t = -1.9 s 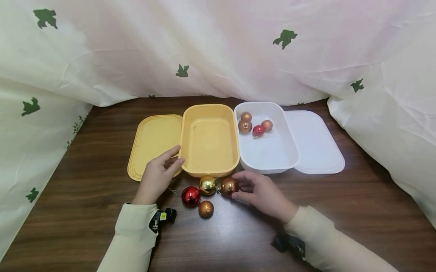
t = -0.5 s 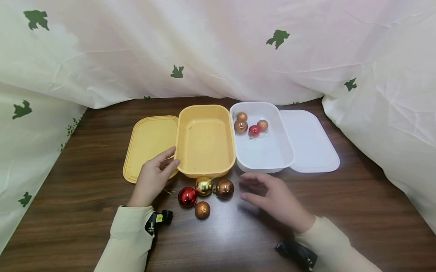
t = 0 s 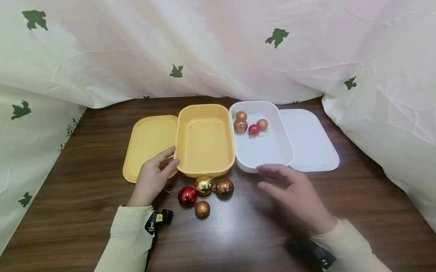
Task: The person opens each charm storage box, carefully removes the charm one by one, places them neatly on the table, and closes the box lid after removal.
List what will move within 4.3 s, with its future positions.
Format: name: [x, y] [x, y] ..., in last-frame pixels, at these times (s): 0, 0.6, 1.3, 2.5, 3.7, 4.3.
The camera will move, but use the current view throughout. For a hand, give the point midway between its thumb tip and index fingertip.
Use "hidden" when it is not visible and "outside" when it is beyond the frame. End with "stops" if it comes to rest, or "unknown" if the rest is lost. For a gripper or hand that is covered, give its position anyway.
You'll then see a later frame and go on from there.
right hand: [262, 177] [276, 153] [297, 137] [295, 143] stops

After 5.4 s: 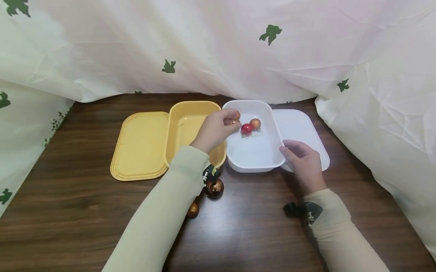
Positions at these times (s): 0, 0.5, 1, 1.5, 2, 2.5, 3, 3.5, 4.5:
small shiny red bauble: [247, 129] [247, 129] [247, 129] [247, 129] [251, 124] [253, 128] [256, 138] [259, 136] [263, 138]
left hand: [244, 119] [250, 114] [258, 113] [259, 116] [258, 127] [258, 131] [261, 137] [263, 138] [268, 139]

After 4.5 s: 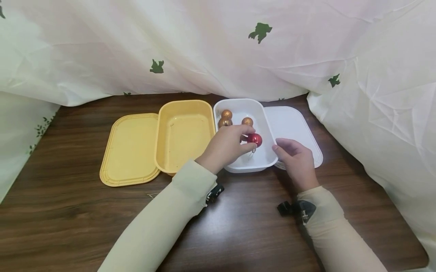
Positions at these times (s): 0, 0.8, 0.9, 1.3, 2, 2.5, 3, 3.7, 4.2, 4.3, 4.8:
small shiny red bauble: [255, 140] [251, 157] [249, 161] [244, 181] [238, 190] [235, 188] stops
left hand: [260, 140] [254, 159] [253, 163] [249, 184] [243, 194] [241, 192] [239, 189] [243, 185] [241, 171] [240, 166] [233, 137]

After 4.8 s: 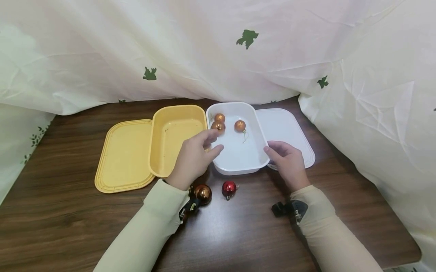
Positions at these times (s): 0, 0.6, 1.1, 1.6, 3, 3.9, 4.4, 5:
shiny copper bauble: [219, 128] [219, 128] [219, 128] hidden hidden hidden hidden [230, 132]
left hand: [224, 140] [227, 128] [229, 123] [230, 122] [232, 120] [230, 125] [231, 127] [235, 128]

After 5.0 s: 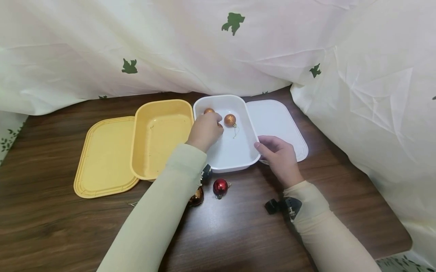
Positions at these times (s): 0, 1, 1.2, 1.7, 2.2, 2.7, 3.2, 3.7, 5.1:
shiny copper bauble: [219, 128] [223, 130] [224, 130] [227, 128] [231, 132] [230, 150] [223, 178] [213, 193] [212, 198]
left hand: [224, 123] [225, 132] [227, 132] [233, 128] [235, 130] [233, 151] [226, 180] [217, 195] [218, 200]

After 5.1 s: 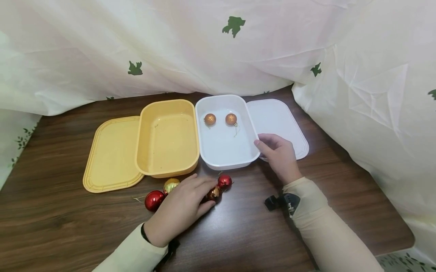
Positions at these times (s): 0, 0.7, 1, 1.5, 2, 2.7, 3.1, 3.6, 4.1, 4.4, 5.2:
left hand: [220, 196] [219, 173] [223, 153] [228, 135] [230, 124] [234, 105] [232, 98] [234, 97] [236, 111] [236, 115] [238, 122]

